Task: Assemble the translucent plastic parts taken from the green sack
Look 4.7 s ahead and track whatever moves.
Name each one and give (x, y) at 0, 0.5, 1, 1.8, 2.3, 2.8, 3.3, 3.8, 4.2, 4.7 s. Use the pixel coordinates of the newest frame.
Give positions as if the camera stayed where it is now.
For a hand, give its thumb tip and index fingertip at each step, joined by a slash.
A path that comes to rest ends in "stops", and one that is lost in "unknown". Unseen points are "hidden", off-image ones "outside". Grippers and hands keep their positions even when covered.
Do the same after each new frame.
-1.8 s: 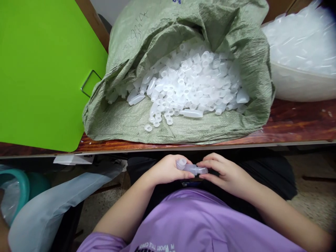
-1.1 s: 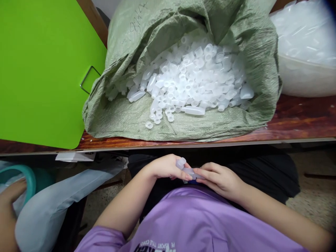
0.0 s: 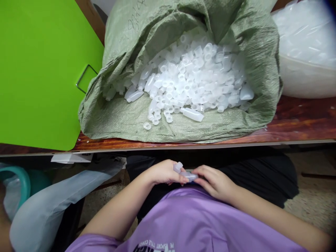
translucent plastic bottle: (178, 167) (178, 166) (181, 157) (188, 162) (187, 171) (187, 179) (190, 174) (187, 171) (184, 171) hidden
small translucent cap: hidden hidden hidden (202, 143) (200, 170) (196, 181) (199, 174) (194, 170) hidden hidden
left hand: (190, 181)/(188, 180) (189, 178)/(187, 174) (183, 164)/(178, 158) (196, 174)/(196, 165) (199, 193)/(192, 180) (195, 201)/(181, 190) (195, 190)/(183, 184) (189, 184)/(182, 181) (184, 178)/(183, 177) (195, 169)/(192, 163)
right hand: (196, 179)/(191, 174) (190, 174)/(190, 171) (216, 116)/(214, 113) (205, 146)/(197, 136) (200, 177)/(197, 173) (204, 188)/(193, 178) (196, 171)/(199, 176) (194, 174)/(191, 171) (189, 168)/(188, 171) (216, 113)/(217, 109)

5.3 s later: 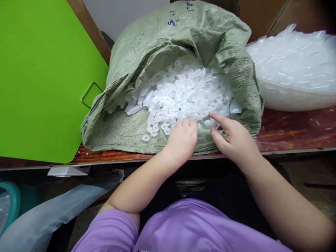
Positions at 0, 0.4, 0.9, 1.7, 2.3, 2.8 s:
translucent plastic bottle: (187, 147) (187, 162) (185, 184) (188, 187) (185, 169) hidden
small translucent cap: (214, 123) (209, 162) (197, 186) (197, 188) hidden hidden
left hand: (191, 133)/(193, 124) (191, 159)/(183, 158) (186, 170)/(185, 185) (185, 174)/(184, 186) (184, 168)/(183, 169) (161, 159)/(167, 157)
right hand: (212, 130)/(208, 118) (206, 172)/(201, 154) (199, 189)/(197, 189) (197, 191)/(193, 186) (192, 174)/(192, 169) (210, 165)/(206, 164)

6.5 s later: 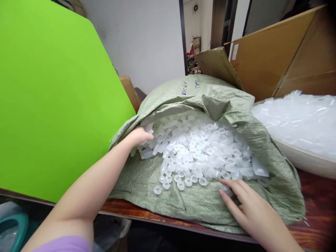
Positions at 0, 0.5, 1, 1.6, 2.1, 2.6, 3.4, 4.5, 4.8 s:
handful of translucent plastic bottles: hidden (144, 179) (143, 178) (152, 240) outside outside outside outside outside
small translucent cap: (226, 190) (225, 190) (227, 192) (205, 229) outside outside outside outside outside
right hand: (223, 193)/(221, 184) (222, 195)/(221, 184) (223, 196)/(222, 185) (206, 244)/(200, 218) outside outside outside outside outside

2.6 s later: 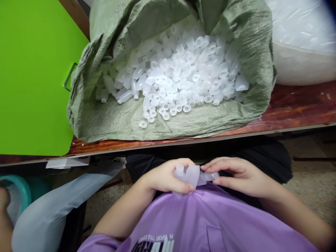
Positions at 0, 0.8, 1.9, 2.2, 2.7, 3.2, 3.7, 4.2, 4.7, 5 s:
handful of translucent plastic bottles: (189, 176) (187, 173) (185, 169) (184, 165) (179, 152) (178, 161) stops
small translucent cap: (212, 176) (198, 166) (196, 167) (195, 163) hidden hidden hidden hidden hidden hidden
small translucent cap: hidden hidden hidden hidden hidden (186, 108) (199, 160) (193, 161) (192, 158) (191, 157)
left hand: (196, 194)/(195, 177) (185, 181)/(197, 174) (184, 181)/(189, 172) (186, 176)/(188, 167) (186, 157)/(183, 156) (185, 157)/(184, 149) (180, 151)/(180, 153) (183, 154)/(181, 156) (179, 153)/(179, 152) (179, 152)/(178, 152)
right hand: (216, 181)/(205, 173) (206, 170)/(197, 170) (196, 174)/(193, 166) (194, 169)/(191, 166) (201, 155)/(200, 157) (184, 111)/(187, 106) (198, 165)/(192, 153) (196, 162)/(196, 166) (192, 161)/(191, 158) (189, 160)/(190, 161)

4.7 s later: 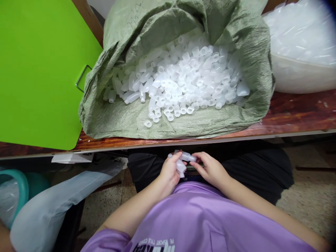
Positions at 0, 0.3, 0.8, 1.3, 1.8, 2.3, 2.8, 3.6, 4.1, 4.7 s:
handful of translucent plastic bottles: (182, 162) (182, 162) (180, 156) (179, 160) (179, 158) (181, 162) (182, 166) (182, 167) (182, 166) (182, 156)
small translucent cap: (190, 110) (190, 110) (190, 110) (190, 110) (197, 157) (193, 161) (195, 168) (192, 165) hidden hidden
left hand: (181, 153)/(180, 153) (181, 153)/(180, 153) (179, 145)/(178, 148) (178, 153)/(177, 149) (178, 150)/(179, 148) (183, 154)/(182, 153) (187, 158)/(187, 158) (183, 159)/(182, 158) (184, 159)/(183, 158) (194, 159)/(188, 158)
right hand: (193, 161)/(192, 159) (191, 161)/(191, 162) (193, 156)/(193, 152) (188, 114)/(192, 107) (199, 162)/(190, 153) (200, 168)/(189, 165) (201, 177)/(193, 172) (193, 166)/(193, 171) (187, 165)/(192, 171) (206, 115)/(206, 115)

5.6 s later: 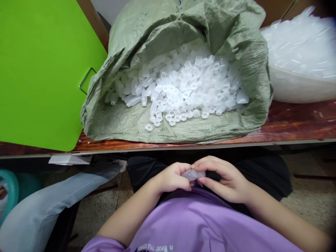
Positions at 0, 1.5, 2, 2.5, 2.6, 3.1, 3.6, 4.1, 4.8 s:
handful of translucent plastic bottles: (188, 174) (188, 168) (190, 175) (184, 160) hidden hidden hidden hidden hidden
small translucent cap: (200, 174) (195, 167) (196, 175) hidden hidden hidden hidden hidden hidden
translucent plastic bottle: hidden hidden hidden hidden hidden hidden (146, 100) (188, 158) (192, 179)
small translucent cap: hidden hidden hidden hidden hidden (199, 117) (206, 116) (202, 157) (198, 178)
left hand: (191, 191)/(199, 185) (187, 180)/(189, 178) (197, 190)/(190, 184) (186, 172)/(185, 157) (186, 171)/(182, 153) (155, 113)/(157, 115) (146, 110)/(144, 107) (200, 171)/(199, 160) (185, 193)/(186, 185)
right hand: (203, 180)/(195, 172) (196, 177)/(191, 166) (196, 179)/(190, 173) (192, 171)/(187, 161) (197, 167)/(191, 163) (199, 122)/(199, 117) (205, 125)/(204, 113) (201, 164)/(195, 152) (208, 185)/(191, 185)

